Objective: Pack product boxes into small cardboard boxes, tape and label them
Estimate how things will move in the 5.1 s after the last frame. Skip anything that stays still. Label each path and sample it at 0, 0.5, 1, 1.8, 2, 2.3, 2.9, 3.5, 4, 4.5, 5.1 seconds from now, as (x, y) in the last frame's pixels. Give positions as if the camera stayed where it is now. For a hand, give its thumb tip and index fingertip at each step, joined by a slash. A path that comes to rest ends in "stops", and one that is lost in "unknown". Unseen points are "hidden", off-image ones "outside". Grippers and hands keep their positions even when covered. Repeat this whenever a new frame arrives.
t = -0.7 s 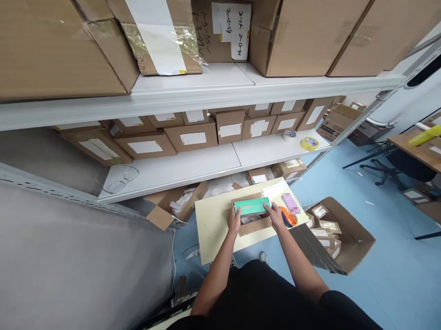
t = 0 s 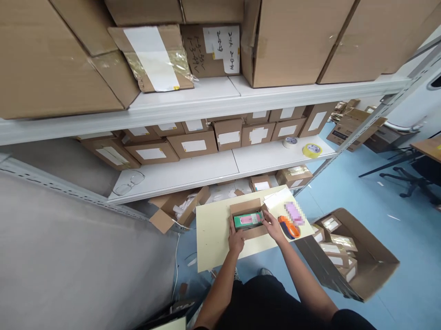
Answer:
small brown cardboard box: (249, 221) (261, 240) (256, 327) outside outside outside outside outside (261, 247) (253, 223) (251, 225)
green and pink product box: (249, 220) (252, 240) (242, 308) outside outside outside outside outside (251, 245) (250, 225) (254, 224)
small white plastic cushioning strip: hidden hidden hidden hidden hidden outside outside outside (264, 248) (255, 227) (253, 224)
left hand: (242, 239)/(243, 230) (254, 256)/(256, 252) outside outside outside outside outside outside (257, 274)/(259, 268) (244, 239)/(247, 235) (244, 253)/(240, 231)
right hand: (261, 218)/(261, 209) (270, 226)/(264, 216) (250, 310)/(236, 298) outside outside outside outside outside (283, 239)/(274, 223) (281, 235)/(278, 221) (267, 231)/(272, 220)

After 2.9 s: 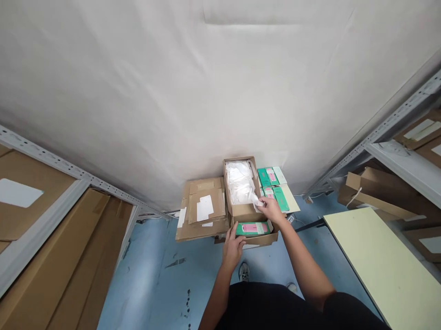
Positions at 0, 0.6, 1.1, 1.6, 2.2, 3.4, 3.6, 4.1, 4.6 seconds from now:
small brown cardboard box: (254, 233) (341, 232) outside (431, 271) (421, 268) (428, 271) (419, 267) (409, 265) (412, 267)
green and pink product box: (252, 228) (335, 235) (440, 277) (419, 267) (418, 270) (422, 267) hidden hidden hidden
small white plastic cushioning strip: (257, 202) (342, 238) outside (424, 275) (420, 273) hidden hidden hidden hidden
left hand: (242, 242)/(247, 242) (316, 240)/(319, 241) (405, 266)/(409, 270) (396, 254)/(402, 259) (375, 253)/(395, 251) (406, 247)/(425, 252) (392, 253)/(403, 254) (382, 255)/(393, 249) (387, 259)/(394, 251)
right hand: (257, 208)/(255, 204) (367, 242)/(367, 226) outside outside (434, 297)/outside (425, 292)/outside (434, 303)/outside outside outside

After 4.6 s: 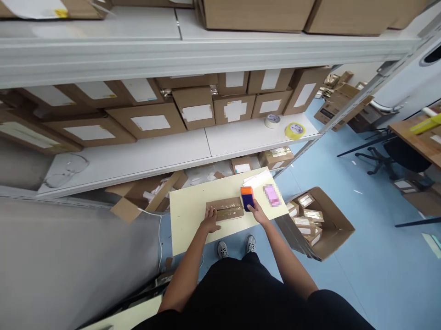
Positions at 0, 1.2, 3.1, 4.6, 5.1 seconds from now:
small brown cardboard box: (225, 210) (219, 213) hidden (211, 214) (221, 219)
orange and blue tape dispenser: (248, 199) (237, 215) (236, 208) (219, 208) (225, 213)
left hand: (221, 228)/(215, 209) (229, 207)/(232, 213) unknown
right hand: (243, 206)/(242, 201) (234, 226)/(235, 221) (232, 210)/(237, 206) (214, 213)/(226, 210) (223, 218)/(230, 214)

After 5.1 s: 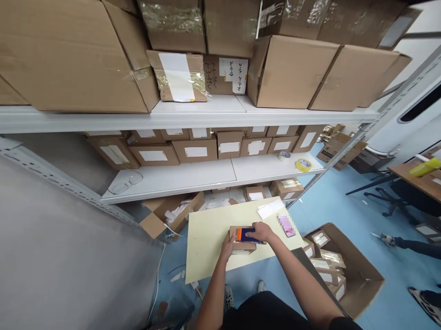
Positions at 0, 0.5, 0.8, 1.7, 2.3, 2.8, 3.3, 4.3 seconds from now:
small brown cardboard box: (241, 240) (245, 240) (227, 238) (247, 244) (235, 239) (229, 240) (243, 235) (242, 235)
orange and blue tape dispenser: (245, 235) (276, 241) (243, 236) (254, 240) (258, 235) (231, 233) (272, 235) (271, 233)
left hand: (234, 231)/(234, 229) (238, 231)/(238, 228) (211, 233)/(211, 233) (233, 236)/(229, 234) (219, 235)/(218, 236) (221, 229)/(218, 228) (234, 227)/(231, 225) (233, 227)/(231, 225)
right hand: (247, 235)/(252, 232) (277, 241)/(284, 242) (245, 237)/(251, 238) (256, 241)/(262, 237) (260, 236)/(267, 235) (232, 234)/(239, 229) (271, 236)/(278, 233) (257, 233)/(255, 232)

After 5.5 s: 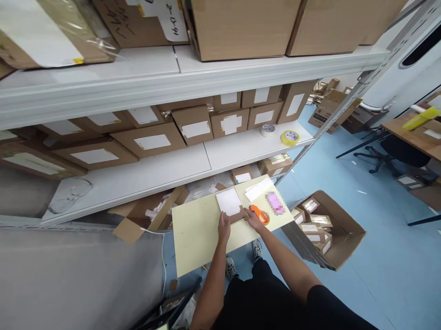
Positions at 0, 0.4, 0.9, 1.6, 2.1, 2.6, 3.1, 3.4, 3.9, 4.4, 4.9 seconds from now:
white shipping label: (255, 191) (255, 191) (257, 189) (255, 187) (258, 188) (265, 187) (265, 191) (262, 197) (245, 190) (250, 192) (254, 194)
left hand: (229, 218)/(223, 210) (252, 199)/(252, 193) (253, 196)/(251, 186) (251, 195)/(246, 183) (260, 184)/(255, 187) (264, 184)/(258, 186) (267, 179)/(263, 178) (268, 201)/(260, 205) (256, 197)/(251, 194) (263, 199)/(256, 196) (267, 202)/(259, 198)
right hand: (245, 218)/(243, 207) (262, 195)/(259, 191) (261, 191)/(261, 190) (261, 183)/(265, 188) (271, 181)/(271, 185) (283, 178)/(282, 183) (283, 186)/(282, 184) (273, 191)/(268, 180) (273, 194)/(268, 196) (279, 197)/(275, 200) (283, 200)/(280, 203)

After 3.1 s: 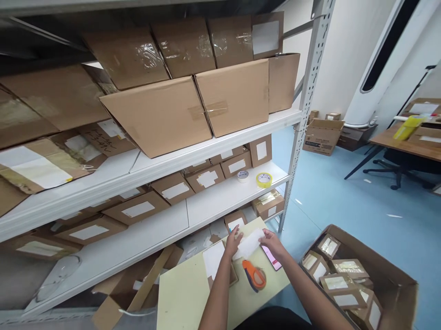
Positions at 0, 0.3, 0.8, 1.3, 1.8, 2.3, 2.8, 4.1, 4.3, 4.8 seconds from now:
white shipping label: (249, 244) (241, 254) (217, 251) (221, 253) (225, 256) (223, 261) (236, 276) (164, 290) (147, 304) outside
white label backing paper: hidden hidden hidden hidden hidden hidden hidden (202, 271) (173, 282) (120, 298)
left hand: (245, 232)/(245, 229) (242, 261)/(238, 267) (219, 262)/(220, 257) (224, 265)/(224, 258) (228, 268)/(227, 261) (226, 273)/(226, 266) (237, 277)/(238, 271) (151, 296)/(161, 294) (124, 321)/(136, 314) outside
right hand: (259, 239)/(259, 236) (243, 250)/(239, 236) (237, 255)/(235, 257) (242, 260)/(241, 262) (245, 263)/(245, 267) (244, 269)/(245, 271) (238, 278)/(238, 279) (203, 267)/(210, 259) (171, 283)/(179, 276) (119, 301)/(131, 292)

